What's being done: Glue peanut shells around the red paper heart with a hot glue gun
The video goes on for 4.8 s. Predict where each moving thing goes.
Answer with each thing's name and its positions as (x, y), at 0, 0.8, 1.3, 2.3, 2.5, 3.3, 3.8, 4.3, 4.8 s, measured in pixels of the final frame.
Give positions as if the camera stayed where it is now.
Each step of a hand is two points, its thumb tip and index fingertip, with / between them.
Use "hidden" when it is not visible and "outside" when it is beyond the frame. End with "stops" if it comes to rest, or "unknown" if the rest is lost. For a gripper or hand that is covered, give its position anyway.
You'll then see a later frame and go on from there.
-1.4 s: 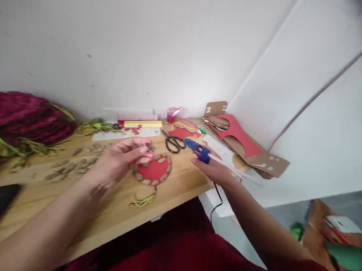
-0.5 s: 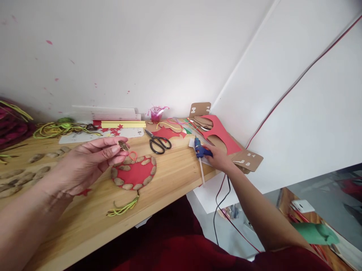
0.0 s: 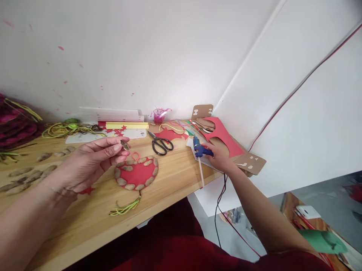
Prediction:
blue hot glue gun: (200, 149) (199, 151) (199, 152) (202, 156) stops
black scissors: (159, 142) (159, 142) (159, 142) (159, 142) (156, 143) (152, 151) (149, 157) stops
peanut shell: (125, 145) (126, 146) (126, 146) (123, 145) (118, 141) (123, 141) (125, 144) stops
left hand: (122, 149)/(123, 141) (124, 150)/(125, 142) (125, 150)/(125, 143) (123, 146)/(120, 142) (116, 143)/(116, 138) (119, 144)/(117, 136) (122, 148)/(121, 141) stops
right hand: (206, 155)/(199, 146) (207, 157)/(199, 148) (210, 155)/(207, 148) (173, 149)/(172, 146) (163, 149)/(163, 145) (151, 170)/(161, 160) (153, 164)/(158, 157) (155, 161)/(161, 155) (155, 161)/(163, 154)

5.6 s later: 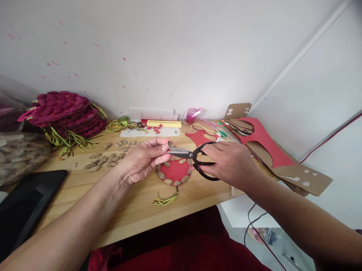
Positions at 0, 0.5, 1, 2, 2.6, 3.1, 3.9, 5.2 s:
black scissors: (196, 157) (196, 155) (200, 155) (195, 156) (195, 155) (202, 149) (196, 153) (193, 158)
left hand: (169, 149)/(169, 142) (167, 148)/(168, 142) (173, 146)/(171, 142) (174, 144)/(170, 140) (175, 142)/(169, 140) (174, 143)/(170, 140) (172, 150)/(174, 141) (177, 151)/(173, 135)

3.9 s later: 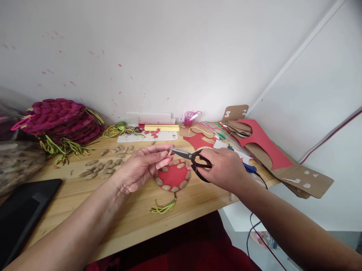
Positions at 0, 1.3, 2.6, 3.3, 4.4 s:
right hand: (195, 162)/(202, 162) (192, 167)/(201, 168) (193, 162)/(210, 165) (190, 170)/(204, 171) (193, 169)/(205, 171)

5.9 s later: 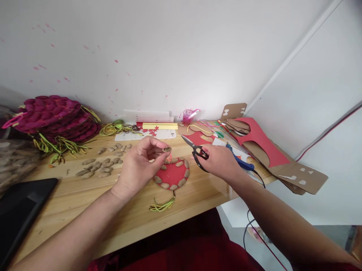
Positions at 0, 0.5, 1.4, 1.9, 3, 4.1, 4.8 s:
blue hot glue gun: (239, 160) (239, 160) (239, 160) (232, 160) (234, 160) (188, 142) (198, 128)
black scissors: (196, 150) (198, 145) (199, 146) (201, 139) stops
peanut shell: (167, 150) (151, 143) stops
left hand: (170, 154)/(164, 150) (139, 153)/(145, 155) (139, 156)/(142, 156) (136, 157)/(139, 157) (139, 161)/(141, 161) (137, 161)/(140, 163) (152, 154)/(148, 153)
right hand: (195, 155)/(204, 159) (201, 147)/(207, 148) (205, 147)/(207, 145) (243, 168)/(244, 163) (243, 170)/(240, 156) (194, 139)/(194, 145) (193, 140)/(190, 149)

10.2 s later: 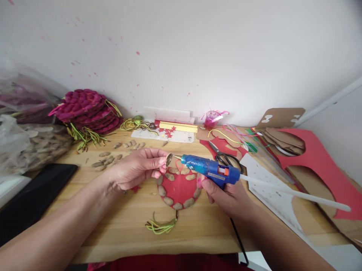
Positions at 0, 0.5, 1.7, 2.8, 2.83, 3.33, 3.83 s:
blue hot glue gun: (212, 170) (211, 175) (210, 176) (219, 153) (219, 153) (212, 153) (211, 154)
left hand: (170, 161)/(167, 162) (169, 157)/(165, 158) (169, 158)/(167, 157) (174, 163)/(168, 160) (175, 166)/(169, 162) (186, 182)/(186, 184) (197, 187)/(192, 188)
right hand: (201, 180)/(202, 189) (199, 187)/(208, 198) (198, 187)/(205, 195) (208, 155)/(205, 167) (209, 154)/(205, 166) (203, 154)/(200, 165) (204, 156)/(200, 168)

